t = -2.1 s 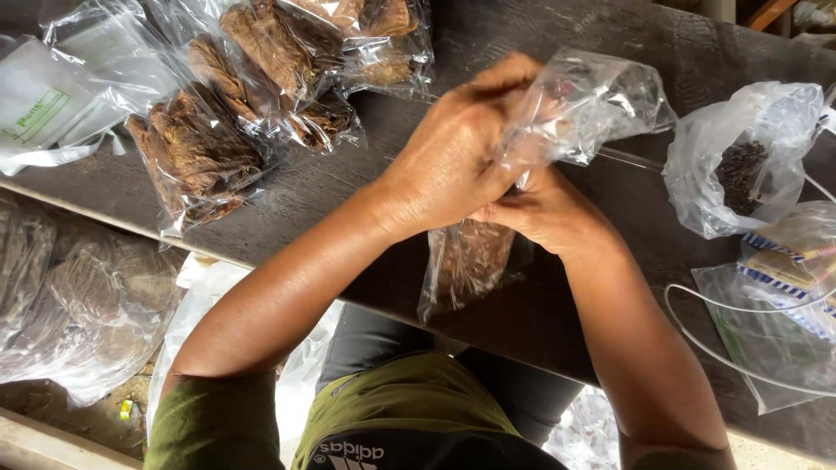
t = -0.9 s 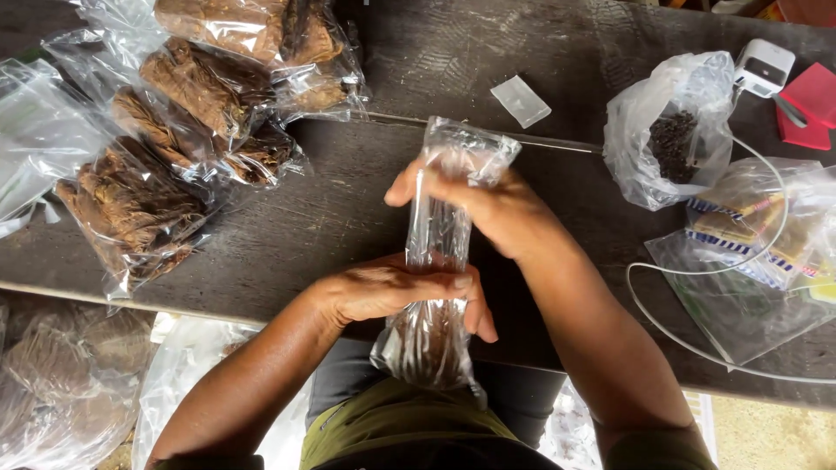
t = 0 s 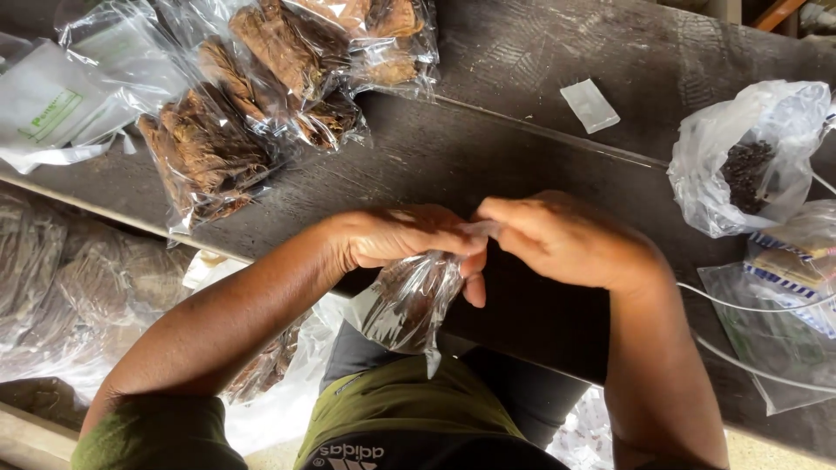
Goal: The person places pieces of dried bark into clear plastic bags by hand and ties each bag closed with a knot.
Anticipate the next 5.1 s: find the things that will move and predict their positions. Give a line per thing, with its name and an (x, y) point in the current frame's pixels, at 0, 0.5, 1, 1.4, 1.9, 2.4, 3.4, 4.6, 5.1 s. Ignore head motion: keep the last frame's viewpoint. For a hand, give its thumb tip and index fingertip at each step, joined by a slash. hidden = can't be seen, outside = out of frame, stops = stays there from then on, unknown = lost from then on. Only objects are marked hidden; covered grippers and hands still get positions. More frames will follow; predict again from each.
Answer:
clear bag of dried bark: (405, 300) (484, 62) (459, 226) (477, 225) (495, 205) (462, 224) (488, 244) (276, 334) hidden
large translucent white plastic sack: (274, 359) (274, 359) (274, 359) (274, 359) (274, 359) (274, 359) (274, 359) (274, 359) (67, 386)
left hand: (482, 248)/(463, 272) (523, 134)/(537, 127) (482, 199)/(490, 185) (467, 148)/(468, 133) (485, 157)/(487, 143) (481, 190)/(481, 115) (489, 252)/(496, 222) (213, 338)/(159, 328) (146, 350)/(120, 344)
right hand: (497, 235)/(487, 220) (543, 212)/(526, 237) (479, 181)/(478, 173) (496, 165)/(511, 155) (489, 174)/(489, 167) (492, 178)/(489, 175) (552, 146)/(543, 140) unknown

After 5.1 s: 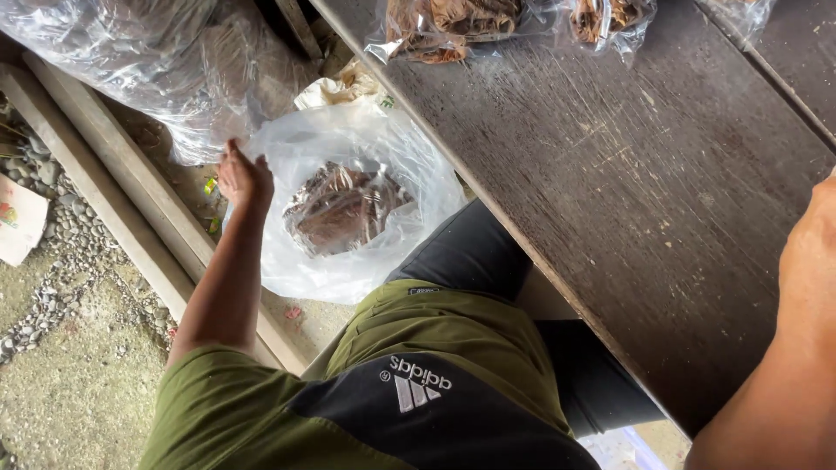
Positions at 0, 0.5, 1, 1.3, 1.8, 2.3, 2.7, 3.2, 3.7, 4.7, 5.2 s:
large translucent white plastic sack: (350, 202) (346, 198) (349, 196) (343, 205) (311, 203) (349, 188) (304, 242) (347, 199) (346, 202) (361, 195) (389, 199)
left hand: (264, 153)/(246, 135) (417, 217)/(409, 191) (334, 179)/(300, 142) (258, 197)/(249, 198) (228, 194)/(217, 181) (427, 239)/(427, 206) (380, 298)/(380, 278) (362, 209)/(346, 189) (448, 239)/(442, 226) (370, 158)/(358, 137) outside

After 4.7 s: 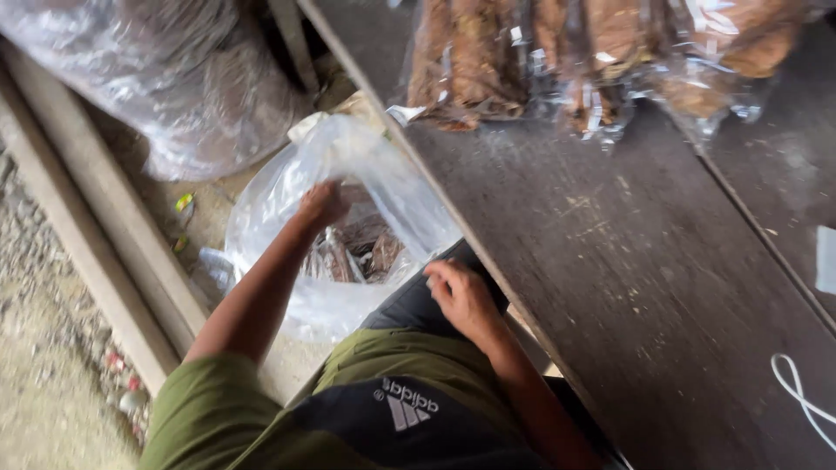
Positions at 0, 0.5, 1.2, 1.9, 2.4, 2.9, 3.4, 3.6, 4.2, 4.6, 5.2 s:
large translucent white plastic sack: (340, 232) (382, 252) stops
clear bag of rolled bark: (705, 91) (705, 91) (714, 98) (706, 251) (685, 274) (764, 384) (697, 339) (673, 324) (678, 339) (681, 380) (670, 377)
clear bag of dark bark: (594, 107) (594, 107) (594, 107) (594, 107) (617, 251) (784, 281) stops
wide clear bag of bark: (468, 63) (468, 63) (553, 64) (571, 124) (580, 112) stops
clear bag of crinkled bark: (611, 37) (611, 37) (611, 37) (611, 37) (684, 146) (671, 154) stops
clear bag with thin bark bundle: (549, 37) (549, 37) (549, 37) (647, 84) (662, 70) stops
left hand: (352, 198)/(342, 177) outside/(400, 32) (595, 81)/(521, 9) (663, 173)/(658, 81) (625, 307)/(735, 232) (805, 412)/(754, 337) (789, 307)/(758, 305) (798, 304)/(756, 306) (797, 311)/(757, 303) (833, 327)/(775, 315) (801, 303)/(795, 337)
right hand: (437, 278)/(425, 270) (530, 366)/(514, 342) (758, 57)/(778, 55) (722, 288)/(729, 280) (715, 288)/(777, 264) (760, 421)/outside (748, 384)/outside (696, 355)/(777, 335) (688, 356)/(758, 331) (702, 399)/(755, 356) (660, 362)/(732, 331)

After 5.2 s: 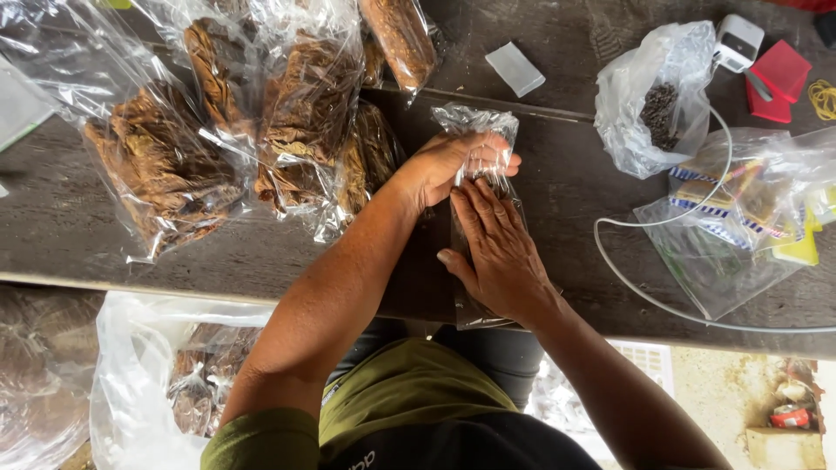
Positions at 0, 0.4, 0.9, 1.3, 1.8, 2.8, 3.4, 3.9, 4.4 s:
clear bag of rolled bark: (486, 242) (490, 247) (477, 213) (444, 246) (347, 315) (459, 222) (434, 211) (436, 205) (437, 212)
left hand: (487, 127)/(508, 148) (495, 131)/(495, 132) (518, 150)/(535, 165) (495, 143)/(473, 169) (433, 252)/(413, 287) (410, 201)/(415, 184) (412, 159)/(406, 139) (425, 149)/(420, 128) (441, 155)/(383, 95)
right hand: (440, 254)/(452, 192) (484, 136)/(496, 102) (501, 41)/(468, 83) (513, 118)/(462, 84) (470, 248)/(456, 244) (427, 177)/(416, 170) (465, 138)/(466, 138) (434, 156)/(431, 151) (450, 154)/(447, 157)

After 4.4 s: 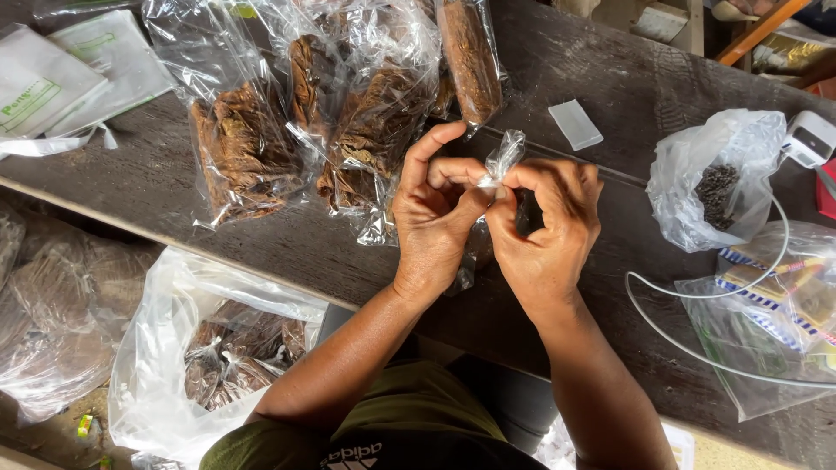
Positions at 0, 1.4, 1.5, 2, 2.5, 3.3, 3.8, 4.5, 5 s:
clear bag of rolled bark: (483, 235) (497, 199) (497, 231) (217, 304) (237, 351) hidden hidden hidden hidden
clear bag of dark bark: (385, 209) (385, 209) (385, 209) (385, 209) (385, 209) (465, 232) (520, 261) (526, 269) (535, 252)
wide clear bag of bark: (244, 149) (244, 149) (244, 149) (244, 149) (244, 149) (244, 149) (223, 148) (212, 143) (212, 143)
clear bag of crinkled bark: (372, 128) (372, 128) (372, 128) (372, 128) (372, 128) (418, 172) (360, 138) (361, 147) (361, 147)
left hand: (499, 184)/(458, 121) (504, 225)/(497, 184) (501, 237)/(499, 205) (220, 342)/(239, 288) (236, 293)/(240, 305) (480, 313)/(494, 291) (383, 181)/(388, 157) (493, 186)/(461, 181) (521, 192)/(510, 187)
right hand: (507, 184)/(504, 186) (563, 157)/(559, 157) (568, 155)/(564, 153) (467, 208)/(467, 185) (486, 270)/(479, 263) (466, 218)/(468, 185) (515, 243)/(528, 200) (541, 223)/(547, 198) (589, 146)/(591, 140)

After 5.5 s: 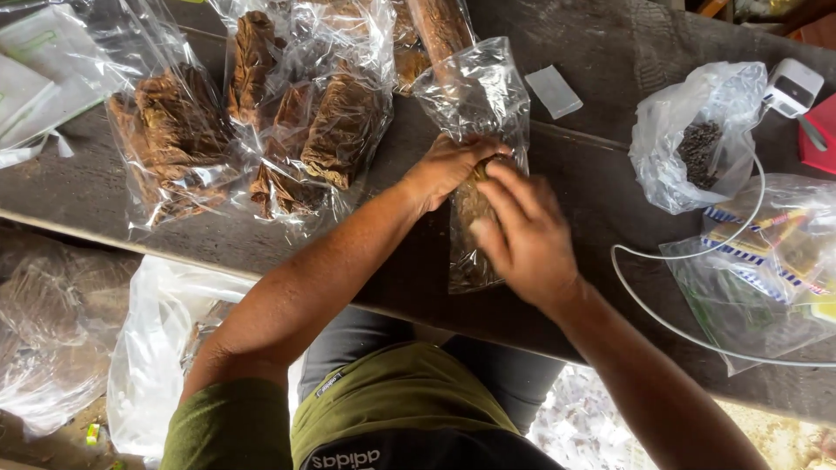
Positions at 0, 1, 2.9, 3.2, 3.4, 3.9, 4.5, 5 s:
clear bag of dark bark: (479, 215) (491, 219) (462, 205) (699, 202) (452, 328) (483, 223) (492, 206) (484, 200)
left hand: (503, 141)/(498, 148) (526, 153)/(515, 147) (523, 192)/(521, 191) (562, 244)/(585, 246) (493, 234)/(507, 223) (476, 155)/(478, 138) (472, 137)/(485, 128) (490, 154)/(468, 96)
right hand: (479, 214)/(485, 180) (520, 154)/(553, 102) (569, 206)/(560, 232) (516, 284)/(503, 318) (465, 226)/(462, 235) (499, 149)/(492, 138) (493, 154)/(481, 146) (507, 158)/(499, 145)

